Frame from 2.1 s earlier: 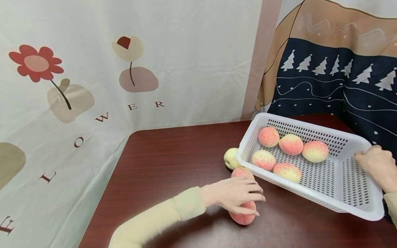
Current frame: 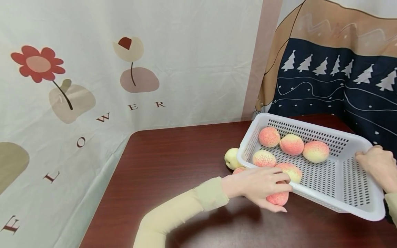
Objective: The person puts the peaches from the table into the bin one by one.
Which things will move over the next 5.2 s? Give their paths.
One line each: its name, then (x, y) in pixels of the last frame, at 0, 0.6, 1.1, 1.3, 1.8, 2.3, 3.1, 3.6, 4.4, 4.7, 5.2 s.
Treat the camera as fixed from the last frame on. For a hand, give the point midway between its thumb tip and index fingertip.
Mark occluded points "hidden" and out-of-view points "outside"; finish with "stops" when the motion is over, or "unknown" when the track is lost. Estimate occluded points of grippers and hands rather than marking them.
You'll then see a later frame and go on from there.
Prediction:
pink-red peach: (276, 194) (296, 181) (321, 172) (327, 174) (327, 180) (323, 182) (318, 183) (314, 182) stops
left hand: (283, 201) (304, 188) (331, 179) (334, 181) (336, 184) (335, 192) (329, 184) (323, 183) (302, 184) (287, 185) (259, 191)

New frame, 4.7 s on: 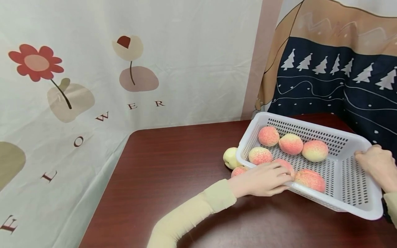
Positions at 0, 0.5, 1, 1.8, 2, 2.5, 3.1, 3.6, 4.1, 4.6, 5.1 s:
pink and yellow peach: (239, 173) (239, 173) (239, 173) (245, 185) (246, 185) (246, 187) (255, 195) (274, 193) (306, 184) (333, 188) (348, 190)
left hand: (286, 184) (258, 191) (246, 187) (247, 193) (248, 194) (248, 196) (257, 201) (278, 198) (310, 190) (338, 194) (355, 195)

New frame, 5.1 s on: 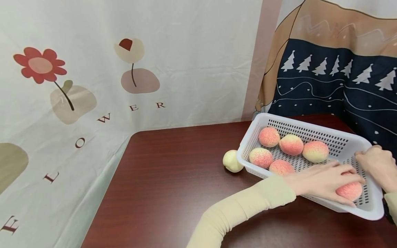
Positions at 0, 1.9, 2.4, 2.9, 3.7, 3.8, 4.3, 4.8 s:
pink and yellow peach: (349, 189) (347, 193) (346, 195) (342, 192) (337, 191) stops
left hand: (355, 195) (356, 196) (352, 202) (347, 197) (349, 188) (345, 187) (318, 181) (272, 168)

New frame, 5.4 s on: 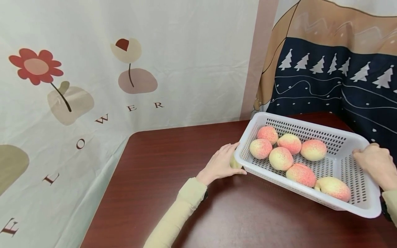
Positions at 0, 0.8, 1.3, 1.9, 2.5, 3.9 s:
pale yellow peach: (234, 161) (236, 160) (234, 158) (229, 142) (245, 131) (322, 150)
left hand: (239, 157) (238, 159) (234, 159) (230, 143) (245, 131) (326, 152)

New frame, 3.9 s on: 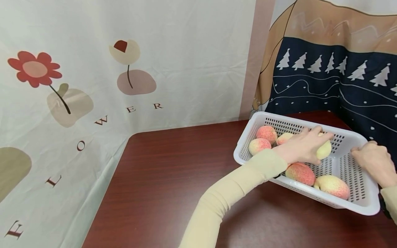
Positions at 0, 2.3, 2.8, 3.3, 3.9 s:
pale yellow peach: (321, 148) (334, 164) (332, 167) (328, 166) (328, 166)
left hand: (325, 150) (333, 162) (338, 164) (325, 157) unknown

